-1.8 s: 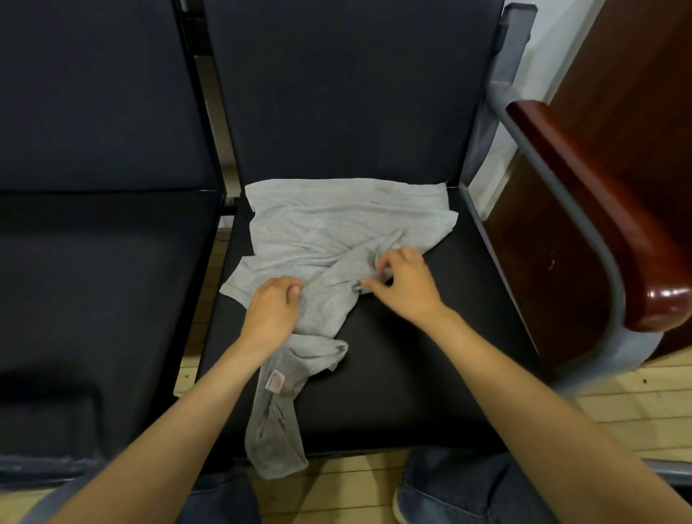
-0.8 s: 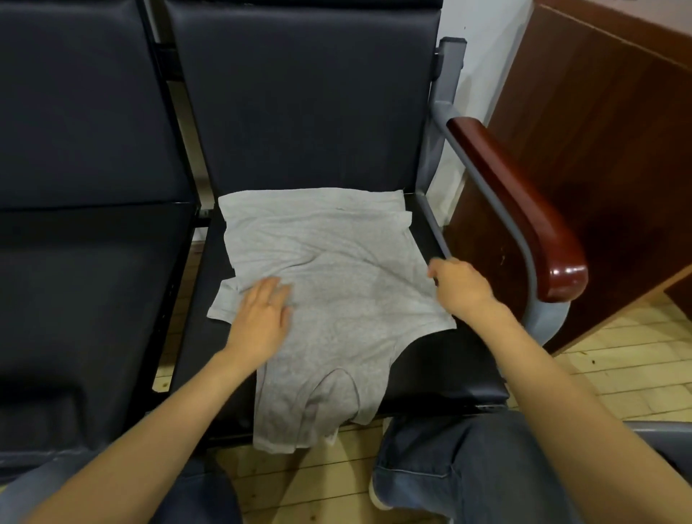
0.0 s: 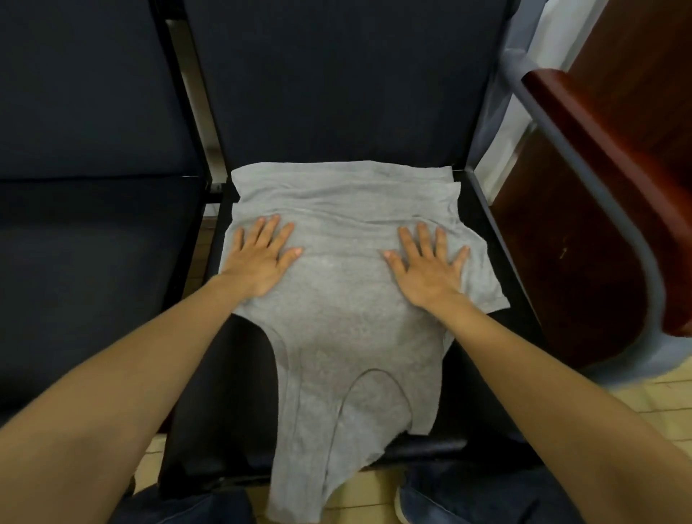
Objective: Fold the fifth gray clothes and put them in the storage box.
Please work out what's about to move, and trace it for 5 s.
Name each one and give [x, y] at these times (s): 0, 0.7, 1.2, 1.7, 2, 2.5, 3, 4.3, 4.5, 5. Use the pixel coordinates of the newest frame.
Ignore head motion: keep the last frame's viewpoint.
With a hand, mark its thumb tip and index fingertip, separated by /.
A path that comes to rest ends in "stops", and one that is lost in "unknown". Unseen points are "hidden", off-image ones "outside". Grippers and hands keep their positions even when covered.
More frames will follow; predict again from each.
gray tank top: [348, 281] [346, 264] [348, 255] [353, 284] [353, 293] [351, 294] [352, 303] outside outside [356, 350]
left hand: [296, 249]/[290, 221] [391, 382]/[387, 326] [362, 300]/[371, 321] [325, 430]/[315, 374] [317, 481]/[300, 430] [382, 434]/[394, 384] [265, 502]/[280, 453] unknown
right hand: [387, 253]/[403, 226] [403, 326]/[411, 352] [376, 337]/[381, 308] [446, 404]/[458, 380] [418, 392]/[430, 392] [435, 438]/[442, 415] [420, 505]/[426, 422] unknown

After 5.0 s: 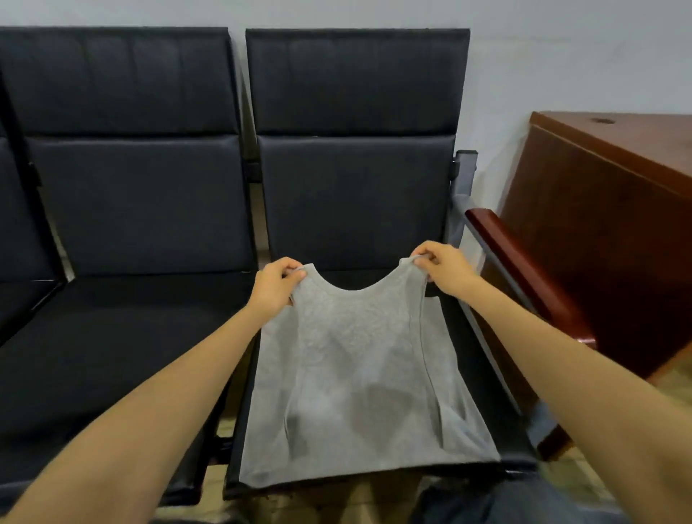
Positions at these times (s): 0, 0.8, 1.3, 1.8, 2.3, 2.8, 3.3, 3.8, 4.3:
gray tank top: [362, 378] [359, 372] [355, 368] [356, 368] [358, 366] [356, 368] [355, 356] [372, 365] [378, 367]
left hand: [302, 268]/[305, 267] [317, 352]/[315, 344] [336, 424]/[320, 387] [335, 413]/[325, 382] [311, 402]/[298, 371] [275, 396]/[246, 381] [261, 400]/[247, 402] [342, 391]/[337, 392] [366, 391]/[354, 399]
right hand: [415, 257]/[409, 259] [398, 321]/[396, 318] [456, 417]/[464, 409] [464, 387]/[461, 378] [399, 403]/[406, 369] [274, 342]/[273, 326] [265, 311]/[282, 299] [346, 299]/[348, 297] [356, 303]/[350, 298]

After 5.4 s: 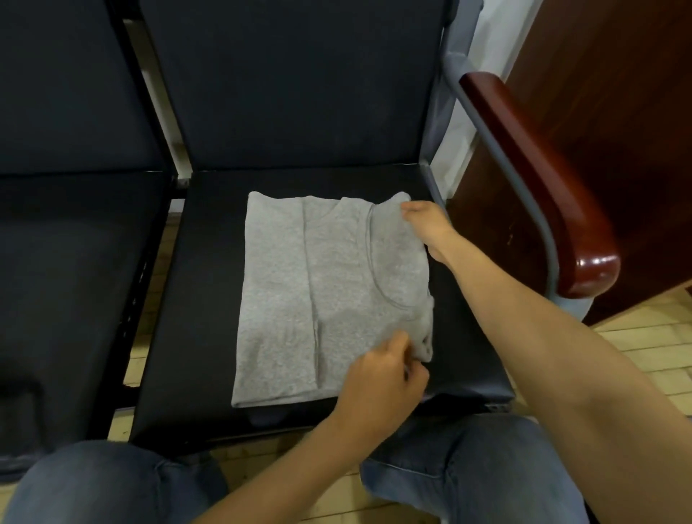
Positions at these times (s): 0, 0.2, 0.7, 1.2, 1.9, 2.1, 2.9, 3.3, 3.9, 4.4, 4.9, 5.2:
gray tank top: [333, 294] [313, 294] [299, 294] [304, 295] [300, 292] [299, 295] [306, 315] [298, 431] [306, 344] [306, 341] [298, 328] [297, 332]
left hand: [418, 357]/[408, 361] [356, 364]/[341, 371] [330, 344]/[320, 326] [326, 333]/[315, 326] [333, 358]/[329, 349] [338, 374]/[325, 344] [259, 418]/[264, 409] [245, 500]/[248, 503] [256, 291]/[264, 293] [242, 301]/[222, 291] [242, 286]/[219, 268] [240, 363]/[224, 358]
right hand: [403, 208]/[398, 209] [351, 198]/[353, 197] [318, 216]/[311, 216] [312, 213]/[323, 217] [313, 238]/[314, 227] [328, 321]/[328, 289] [372, 405]/[362, 386] [409, 470]/[411, 462] [343, 280]/[343, 283] [347, 286]/[358, 268] [361, 268]/[376, 266] [352, 358]/[368, 362]

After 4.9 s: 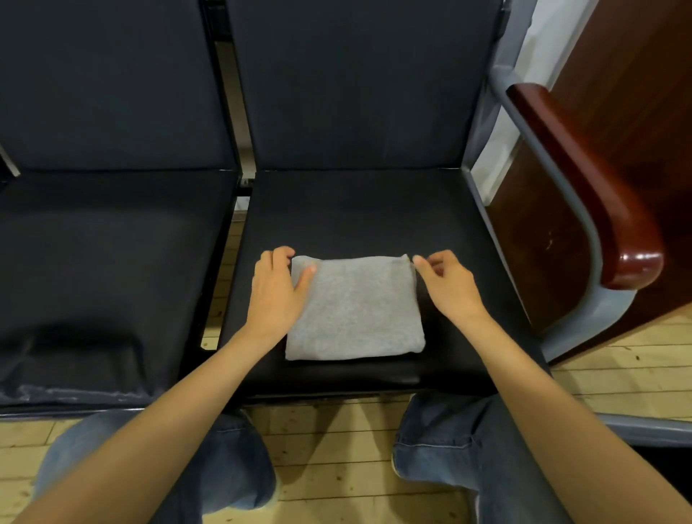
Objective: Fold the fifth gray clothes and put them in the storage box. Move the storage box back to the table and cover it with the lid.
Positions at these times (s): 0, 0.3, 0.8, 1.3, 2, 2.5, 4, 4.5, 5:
gray tank top: [355, 307] [355, 309] [359, 315] [355, 314] [451, 309] [679, 438] [617, 466] stops
gray plastic storage box: [654, 454] [654, 454] [654, 454] [654, 454] [654, 454] [654, 454] [654, 454] outside outside
left hand: [310, 266]/[290, 250] [306, 331]/[290, 328] [310, 296]/[294, 268] [336, 289]/[321, 257] [399, 258]/[380, 254] [657, 386]/outside [629, 457]/[634, 440] [631, 459]/[636, 431] [581, 432]/[613, 412]
right hand: [414, 256]/[425, 257] [405, 333]/[418, 340] [411, 293]/[418, 271] [375, 287]/[389, 258] [537, 270]/[562, 278] outside outside/[690, 520] outside outside

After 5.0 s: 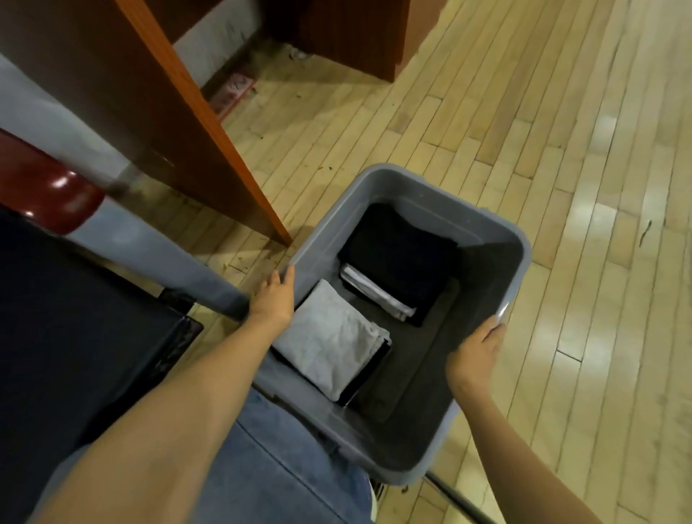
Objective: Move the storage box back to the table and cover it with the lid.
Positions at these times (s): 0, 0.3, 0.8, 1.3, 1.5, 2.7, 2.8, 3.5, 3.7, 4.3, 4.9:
gray plastic storage box: [389, 322] [385, 300] [389, 257] [389, 264] [390, 267] [441, 181] [448, 143] outside outside outside outside
left hand: [279, 298]/[285, 259] [281, 270]/[291, 238] [289, 225]/[300, 203] [294, 220]/[296, 209] [293, 230]/[293, 207] outside outside unknown
right hand: [465, 354]/[499, 317] [474, 317]/[500, 279] [472, 260]/[493, 221] [474, 264]/[484, 246] [475, 266]/[485, 249] outside outside unknown

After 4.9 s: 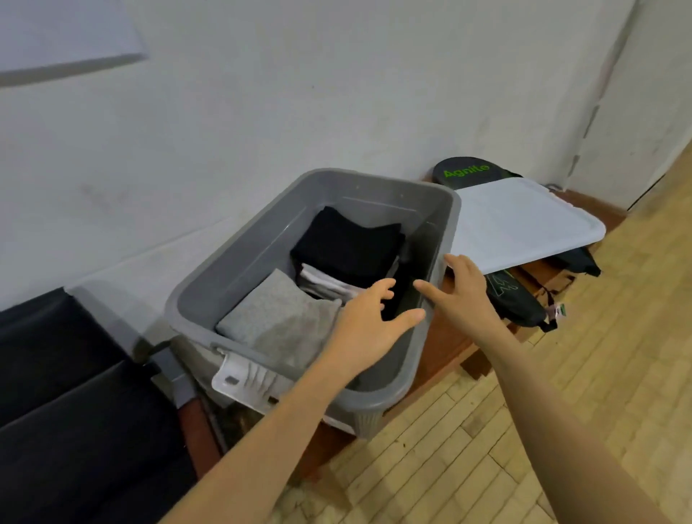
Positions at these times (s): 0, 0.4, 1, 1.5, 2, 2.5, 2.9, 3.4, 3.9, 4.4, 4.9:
gray plastic storage box: [322, 294] [316, 291] [328, 276] [332, 269] [325, 279] [276, 302] stops
white plastic lid: [517, 224] [517, 224] [517, 224] [517, 224] [517, 224] [517, 224] [520, 208] [512, 211] [520, 192] [524, 141] [496, 76]
left hand: [422, 308]/[396, 274] [430, 320]/[408, 292] [374, 319]/[360, 306] [355, 304]/[347, 300] [377, 261]/[374, 266] [529, 208]/[521, 199] [483, 256]/[461, 252] [469, 256]/[443, 263] [488, 230]/[463, 223] [505, 180]/[480, 158] [459, 164]/[426, 142]
right hand: [415, 279]/[436, 257] [424, 268]/[416, 251] [402, 285]/[400, 255] [413, 270]/[409, 258] [422, 249]/[415, 234] [525, 199]/[529, 190] [517, 251]/[531, 259] [514, 251]/[525, 258] [518, 232]/[531, 241] [524, 193]/[526, 203] [497, 161]/[501, 154]

